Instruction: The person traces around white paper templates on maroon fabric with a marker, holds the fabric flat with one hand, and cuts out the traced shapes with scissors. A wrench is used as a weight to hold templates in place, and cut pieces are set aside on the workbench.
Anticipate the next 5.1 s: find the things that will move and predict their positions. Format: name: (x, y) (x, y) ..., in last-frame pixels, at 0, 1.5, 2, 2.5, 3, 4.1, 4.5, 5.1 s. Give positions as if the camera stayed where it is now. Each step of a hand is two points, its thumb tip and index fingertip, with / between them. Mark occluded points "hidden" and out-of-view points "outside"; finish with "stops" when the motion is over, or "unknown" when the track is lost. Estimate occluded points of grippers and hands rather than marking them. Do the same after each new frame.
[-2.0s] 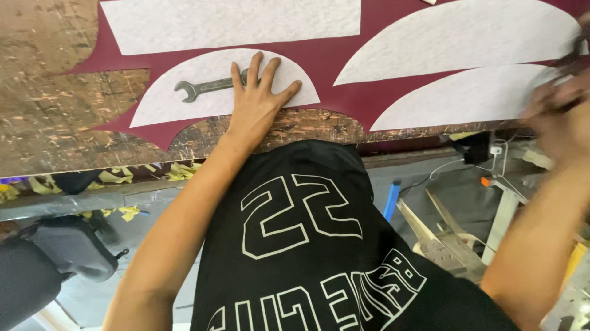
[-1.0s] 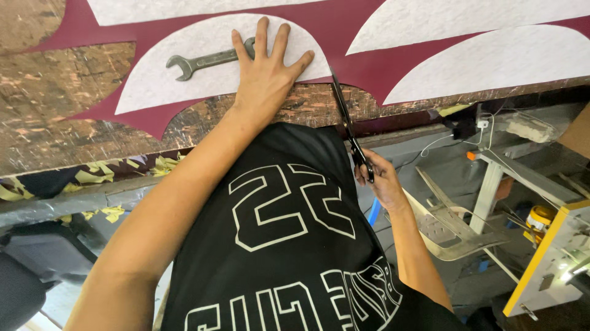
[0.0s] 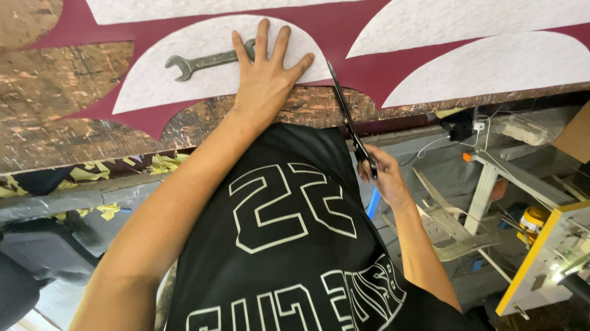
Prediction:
black tailor's scissors: (350, 127) (364, 97) (366, 81) (371, 73) (381, 75) (363, 31) (352, 19) (334, 2)
left hand: (285, 72)/(309, 55) (296, 76)/(302, 44) (299, 79)/(296, 37) (303, 82)/(287, 28) (306, 79)/(287, 24) (307, 78)/(270, 27) (306, 77)/(268, 26) (308, 74)/(256, 25)
right hand: (364, 165)/(358, 147) (388, 133)/(379, 114) (403, 116)/(390, 100) (412, 107)/(396, 101) (413, 105)/(401, 91) (416, 54)/(399, 42) (412, 34)/(394, 21) (397, 9)/(379, 3)

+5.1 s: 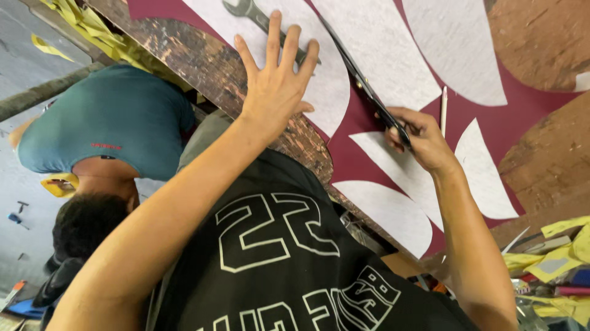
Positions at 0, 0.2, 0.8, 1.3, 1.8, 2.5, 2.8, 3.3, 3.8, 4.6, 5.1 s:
black tailor's scissors: (363, 85) (368, 84) (363, 66) (359, 47) (354, 33) (333, 4) outside outside outside outside outside
left hand: (308, 107)/(315, 43) (309, 108)/(316, 44) (301, 97)/(300, 21) (278, 71)/outside (275, 69)/outside (243, 41)/outside (242, 39)/outside (239, 40)/outside (236, 39)/outside (220, 22)/outside (213, 19)/outside
right hand: (388, 132)/(381, 115) (392, 128)/(385, 110) (393, 110)/(385, 94) (392, 89)/(384, 74) (388, 72)/(381, 56) (373, 46)/(366, 30) (377, 32)/(366, 17) (367, 8)/outside outside outside outside

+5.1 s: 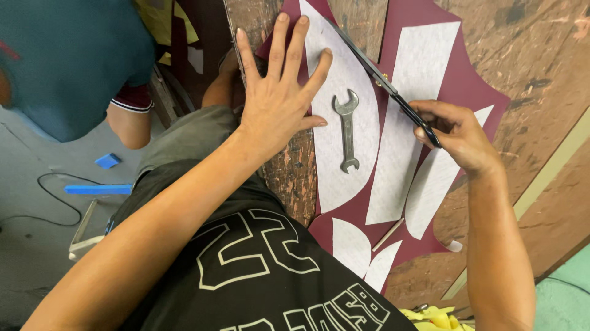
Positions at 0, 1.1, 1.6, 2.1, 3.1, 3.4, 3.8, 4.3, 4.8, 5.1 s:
black tailor's scissors: (386, 85) (375, 62) (368, 51) (421, 95) (329, 261) (328, 262) (323, 251) (326, 237) stops
left hand: (322, 124)/(328, 51) (320, 124)/(325, 46) (320, 123)/(325, 46) (321, 119)/(323, 51) (321, 217)/(311, 192) (332, 216)/(325, 216) (320, 215)/(318, 216) stops
right hand: (415, 133)/(411, 109) (410, 112)/(403, 85) (403, 102)/(398, 72) (432, 156)/(409, 139) (338, 299)/(322, 280) (336, 297)/(321, 279) (331, 287)/(319, 269) (329, 271)/(322, 254) stops

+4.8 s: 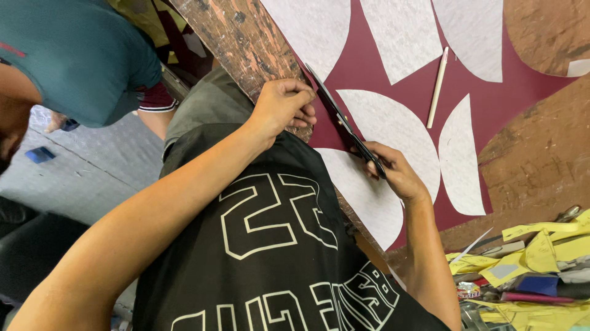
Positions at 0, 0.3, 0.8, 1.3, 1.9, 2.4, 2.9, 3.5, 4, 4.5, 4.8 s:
black tailor's scissors: (345, 123) (347, 126) (347, 124) (343, 116) (332, 103) (326, 95) (318, 86) (311, 91) (304, 88) (290, 62) (285, 48)
left hand: (311, 93)/(313, 97) (313, 91)/(315, 96) (312, 93)/(314, 96) (312, 94)/(315, 99) (311, 97)/(313, 101) (309, 101)/(312, 105) (309, 105)/(312, 109) (284, 112)/(287, 115) outside outside outside
right hand: (363, 165)/(353, 150) (366, 167)/(356, 151) (369, 164)/(360, 148) (362, 155)/(355, 141) (351, 146)/(345, 131) (345, 139)/(337, 126) (339, 132)/(330, 119) (336, 133)/(327, 121) (328, 133)/(315, 124) (313, 108)/(301, 101) (311, 100)/(299, 93)

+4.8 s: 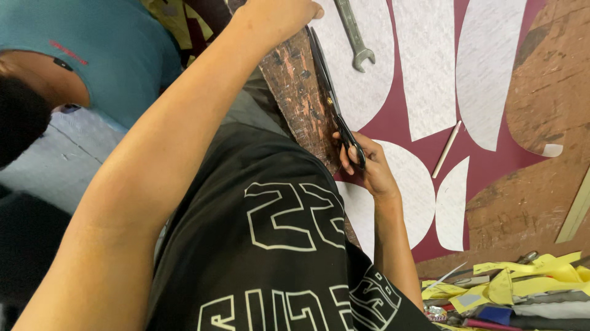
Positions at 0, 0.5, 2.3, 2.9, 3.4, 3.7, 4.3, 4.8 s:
black tailor's scissors: (335, 103) (332, 105) (334, 94) (330, 80) (326, 67) (320, 48) (314, 28) (307, 6)
right hand: (351, 150)/(338, 139) (350, 154)/(329, 142) (346, 135)/(338, 123) (343, 123)/(334, 111) (339, 112)/(330, 101) (335, 97)/(326, 88) (330, 82)/(322, 71) (328, 62)/(319, 55)

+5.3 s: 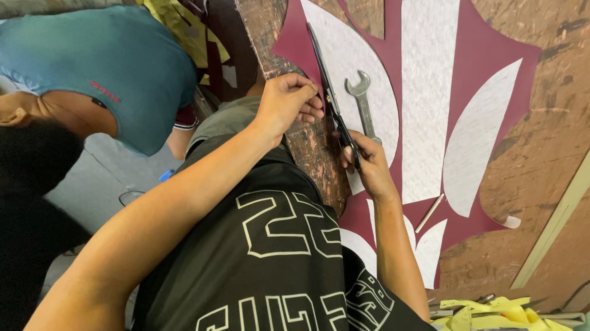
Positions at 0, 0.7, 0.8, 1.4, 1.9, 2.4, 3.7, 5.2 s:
black tailor's scissors: (333, 101) (325, 76) (326, 76) (317, 103) (430, 196) (395, 275) (470, 261) (458, 257)
steel wrench: (364, 110) (364, 110) (364, 110) (364, 110) (360, 119) (348, 129) (435, 124) (435, 124)
half-oval white and maroon fabric piece: (360, 90) (360, 90) (360, 90) (360, 90) (360, 90) (360, 90) (431, 4) outside
white marker pen: (429, 213) (429, 213) (429, 213) (429, 213) (429, 213) (429, 213) (425, 219) (362, 106)
pointed maroon fabric scrap: (294, 44) (293, 44) (294, 44) (220, 33) hidden hidden hidden hidden
left hand: (313, 85)/(315, 92) (314, 87)/(315, 92) (313, 86)/(315, 92) (225, 87)/(229, 89) (334, 104)/(351, 103) (358, 127)/(364, 135) outside unknown
right hand: (343, 146)/(334, 134) (335, 130)/(331, 117) (334, 128)/(330, 114) (333, 150)/(325, 135) (396, 227)/(384, 207) (353, 279)/(350, 257) (416, 232)/(438, 235) (356, 102)/(360, 105)

